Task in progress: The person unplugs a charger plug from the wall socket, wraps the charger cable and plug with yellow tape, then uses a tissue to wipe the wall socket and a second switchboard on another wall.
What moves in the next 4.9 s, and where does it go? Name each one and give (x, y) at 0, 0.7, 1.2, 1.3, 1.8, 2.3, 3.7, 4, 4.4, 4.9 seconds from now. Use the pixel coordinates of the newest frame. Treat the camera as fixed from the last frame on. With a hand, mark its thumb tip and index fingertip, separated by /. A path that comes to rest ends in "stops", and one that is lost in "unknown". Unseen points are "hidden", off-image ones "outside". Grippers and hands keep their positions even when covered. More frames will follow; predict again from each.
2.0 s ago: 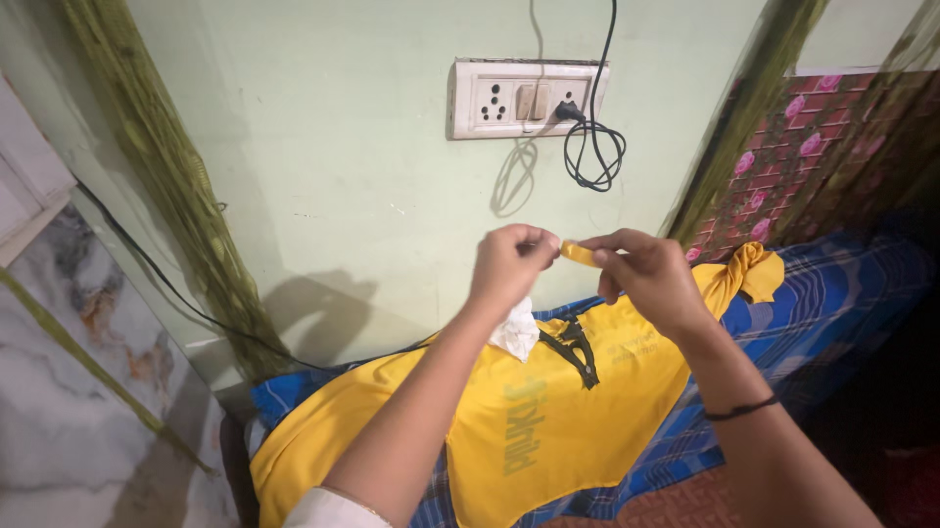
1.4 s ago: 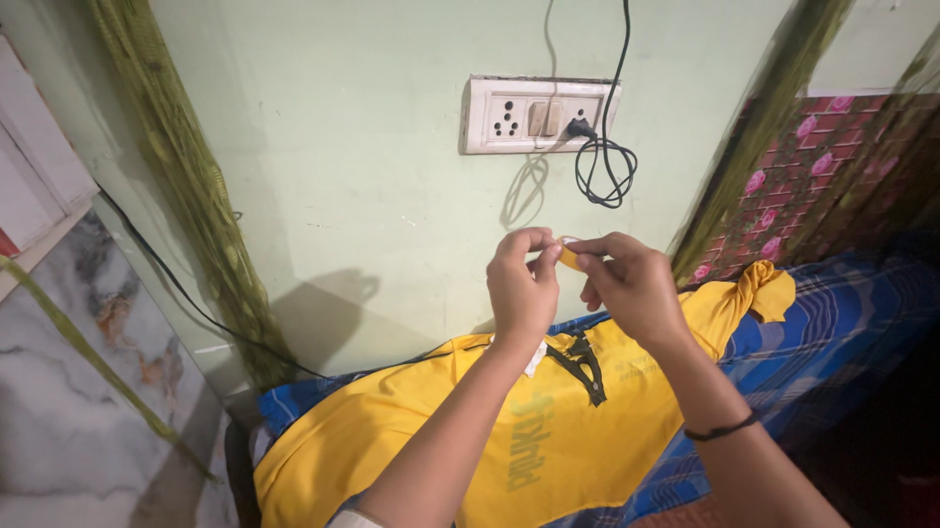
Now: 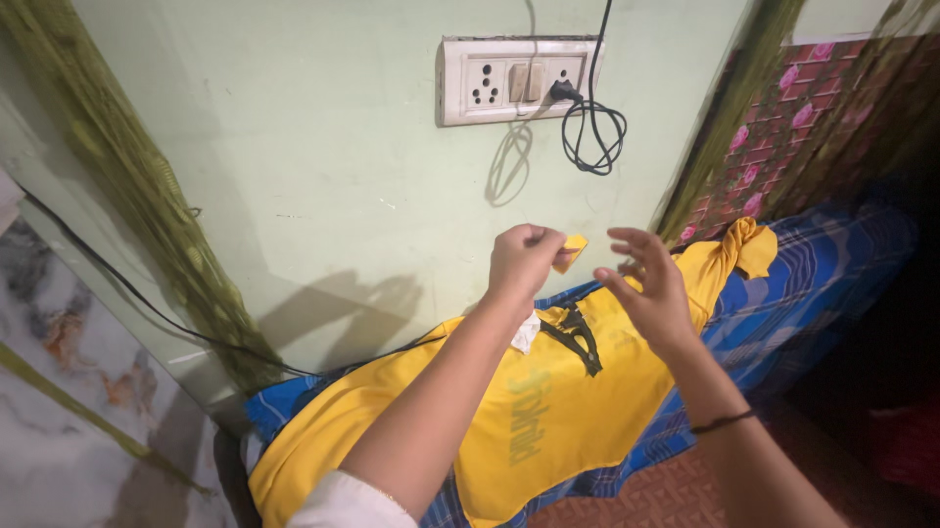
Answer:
yellow tape roll: (570, 251) (588, 259) (616, 303) (615, 305) hidden hidden (595, 307) stops
white tissue: (526, 331) (527, 326) (517, 321) (514, 315) (504, 319) (527, 341) (613, 362) (574, 307) (261, 172) (66, 70)
black power cord with plug: (220, 343) (220, 343) (220, 343) (220, 343) (220, 343) (467, 277) (420, 438) (196, 256) (256, 237) (308, 189)
left hand: (559, 234)/(560, 239) (563, 228)/(563, 233) (517, 288)/(510, 289) (505, 301)/(492, 300) (494, 312)/(482, 304) (510, 342)/(512, 341) (191, 305)/(150, 311) (230, 304)/(169, 319) (321, 285)/(317, 261) (367, 240)/(384, 223)
right hand: (595, 271)/(613, 235) (591, 266)/(604, 243) (623, 300)/(627, 300) (619, 304)/(626, 305) (588, 300)/(589, 295) (557, 294)/(560, 285) (620, 361)/(627, 356) (585, 301)/(581, 282) (276, 135)/(290, 131) (70, 104)/(57, 82)

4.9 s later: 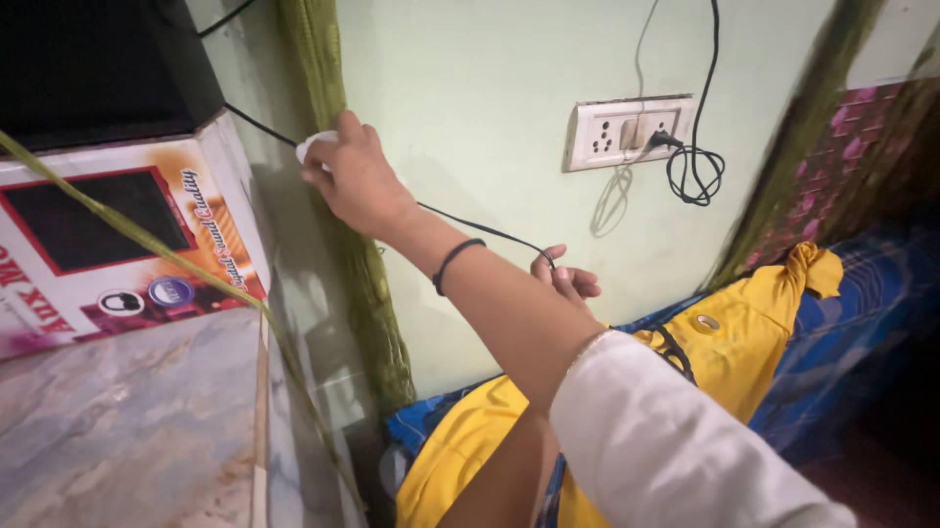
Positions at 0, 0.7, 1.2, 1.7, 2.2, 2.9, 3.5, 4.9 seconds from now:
white tissue: (316, 148) (595, 345) (750, 430) (798, 368) (823, 346) (833, 367) (766, 308) (783, 317)
black power cord with plug: (492, 232) (502, 259) (571, 268) (585, 386) (697, 236) (641, 410) (742, 299) (694, 254)
left hand: (562, 269)/(565, 254) (527, 305)/(524, 293) (496, 196)/(515, 193) (753, 338)/(735, 336) (707, 214)/(688, 227) (784, 300)/(743, 280) (774, 312)/(757, 336) (730, 261)/(731, 276)
right hand: (312, 176)/(310, 158) (582, 294)/(576, 285) (740, 379)/(729, 370) (781, 309)/(768, 302) (794, 282)/(785, 289) (796, 301)/(765, 285) (773, 261)/(763, 267) (809, 300)/(805, 276)

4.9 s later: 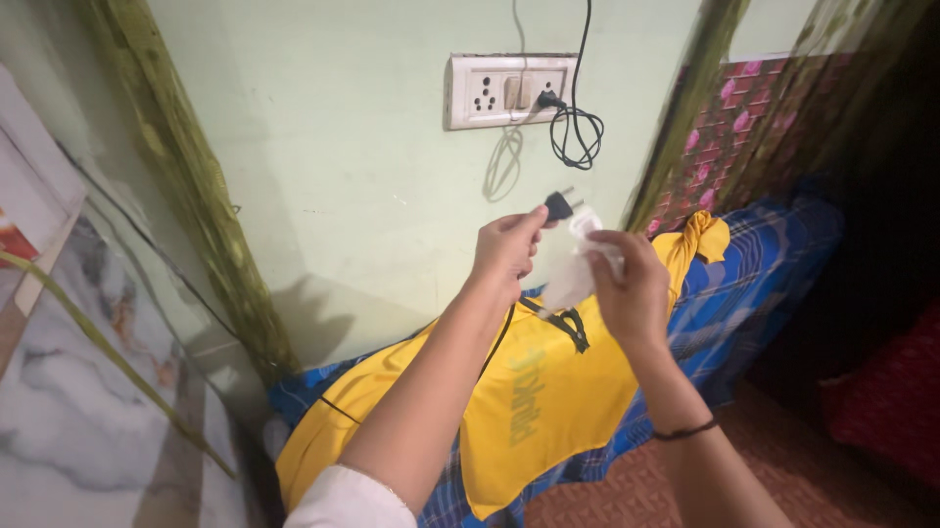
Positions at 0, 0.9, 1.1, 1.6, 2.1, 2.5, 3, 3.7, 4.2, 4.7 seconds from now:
white tissue: (577, 264) (558, 236) (536, 238) hidden outside (444, 313) (473, 377) (429, 243) (166, 216) hidden
black power cord with plug: (557, 207) (517, 237) (496, 249) (451, 271) (406, 293) (371, 310) (449, 309) hidden hidden hidden
green string curtain strand: (110, 352) (110, 352) (110, 352) (110, 352) (110, 352) (110, 352) (110, 352) outside outside outside
left hand: (548, 210)/(554, 225) (512, 242)/(502, 245) (482, 259)/(480, 267) (231, 301)/(247, 288) (40, 249)/(54, 245) (356, 299)/(353, 305) (412, 339)/(403, 333) outside unknown
right hand: (598, 250)/(601, 228) (582, 251)/(550, 232) (560, 246)/(546, 216) unknown

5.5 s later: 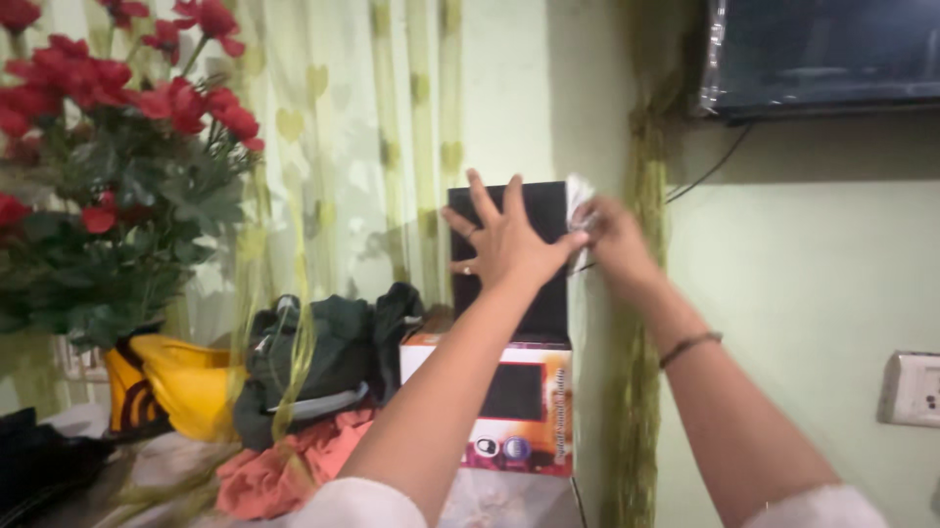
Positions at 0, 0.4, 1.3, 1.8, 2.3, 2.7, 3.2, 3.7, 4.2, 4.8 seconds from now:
white tissue: (580, 217) (605, 260) (551, 238) (594, 272) (780, 406) outside outside outside stops
black power cord with plug: hidden (636, 457) (636, 457) (636, 457) (636, 457) (636, 457) (811, 449) (864, 445) outside outside
left hand: (583, 238)/(509, 170) (520, 196)/(465, 156) (459, 68)/(467, 70) (548, 196)/(544, 200) (716, 383)/(708, 379) outside outside outside outside outside
right hand: (592, 233)/(589, 214) (621, 263)/(616, 258) (542, 284)/(558, 276) (597, 309)/(614, 313) (789, 389)/(803, 388) outside outside outside outside outside

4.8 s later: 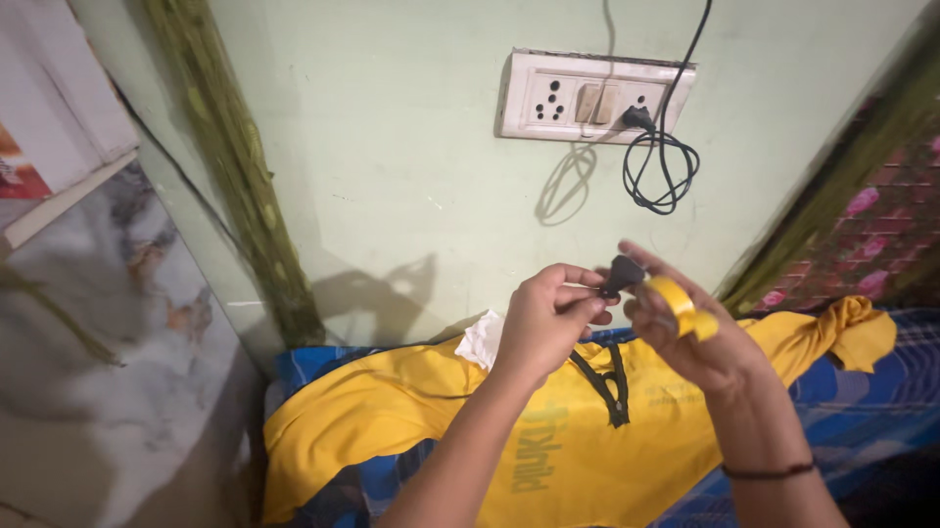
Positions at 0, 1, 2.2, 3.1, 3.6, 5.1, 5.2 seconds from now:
yellow tape roll: (676, 304) (704, 253) (767, 293) (725, 233) (716, 224) (769, 284) (745, 279)
black power cord with plug: (623, 274) (630, 261) (691, 241) (681, 257) (669, 264) (648, 267) (648, 271)
left hand: (599, 299)/(599, 282) (609, 290)/(617, 296) (636, 247)/(629, 235) (635, 243)/(635, 240) (634, 224)/(643, 212) (625, 234)/(618, 232) (627, 242)/(621, 237)
right hand: (653, 289)/(627, 253) (722, 234)/(712, 230) (739, 265)/(711, 239) (716, 201)/(712, 202) (709, 192)/(720, 172) (761, 238)/(729, 238) (738, 237)/(717, 227)

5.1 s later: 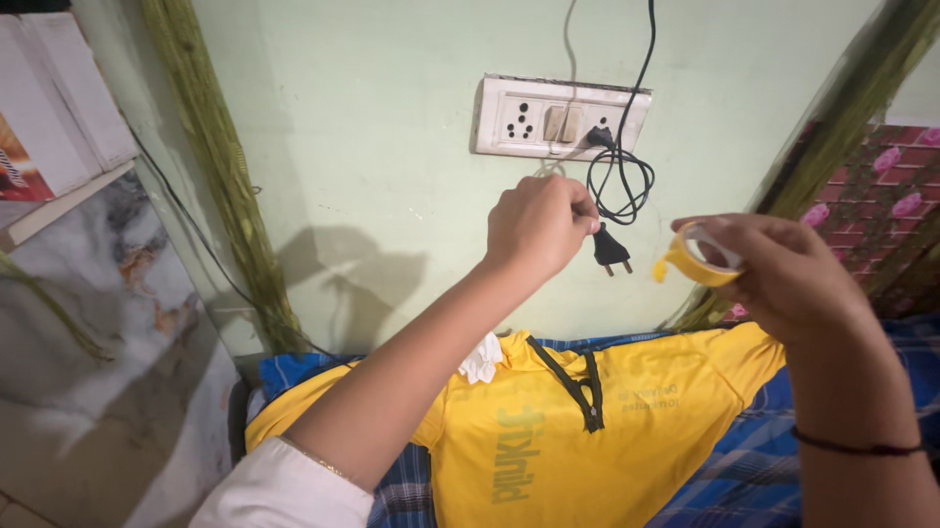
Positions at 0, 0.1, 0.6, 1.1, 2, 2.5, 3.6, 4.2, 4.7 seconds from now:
yellow tape roll: (703, 257) (684, 252) (673, 211) (652, 191) (641, 188) (642, 182) (667, 182) (647, 193) (604, 219)
black power cord with plug: (608, 248) (609, 252) (608, 260) (626, 249) (638, 241) (642, 236) (668, 236) (679, 202) (634, 185)
left hand: (593, 223)/(588, 221) (596, 231)/(591, 227) (596, 230)/(588, 231) (591, 221)/(589, 225) (608, 214)/(602, 223) (610, 219)/(601, 219) (632, 209)/(622, 160) (635, 181)/(641, 164) (592, 183)/(584, 185)
right hand: (712, 227)/(688, 229) (693, 226)/(677, 219) (671, 212)/(658, 180) (674, 193)/(654, 159) (669, 179)/(635, 145) (662, 171)/(638, 137) (703, 156)/(664, 167) (677, 167)/(643, 186) (634, 228)/(617, 218)

